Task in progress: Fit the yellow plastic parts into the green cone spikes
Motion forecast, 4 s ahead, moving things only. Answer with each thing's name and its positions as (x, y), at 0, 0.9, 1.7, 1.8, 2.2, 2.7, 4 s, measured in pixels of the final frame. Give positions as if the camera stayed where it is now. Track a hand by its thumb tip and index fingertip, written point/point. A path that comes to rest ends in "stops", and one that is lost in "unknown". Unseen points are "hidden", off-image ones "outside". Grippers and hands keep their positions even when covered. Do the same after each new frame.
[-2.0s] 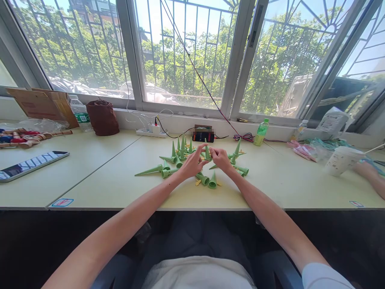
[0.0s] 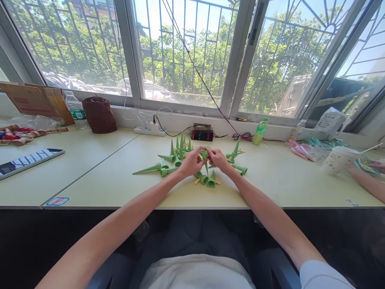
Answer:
green plastic cone spike: (204, 157) (195, 147) (192, 145) (192, 145) (193, 144) (194, 145) (199, 153)
left hand: (207, 160)/(209, 152) (200, 148)/(199, 142) (198, 145)/(197, 140) (198, 145)/(197, 140) (199, 146)/(197, 141) (199, 147)/(198, 141) (204, 156)/(203, 148)
right hand: (205, 148)/(210, 157) (200, 163)/(203, 164) (201, 164)/(200, 164) (202, 164)/(200, 166) (208, 156)/(203, 155) (206, 159)/(201, 157) (206, 156)/(205, 156)

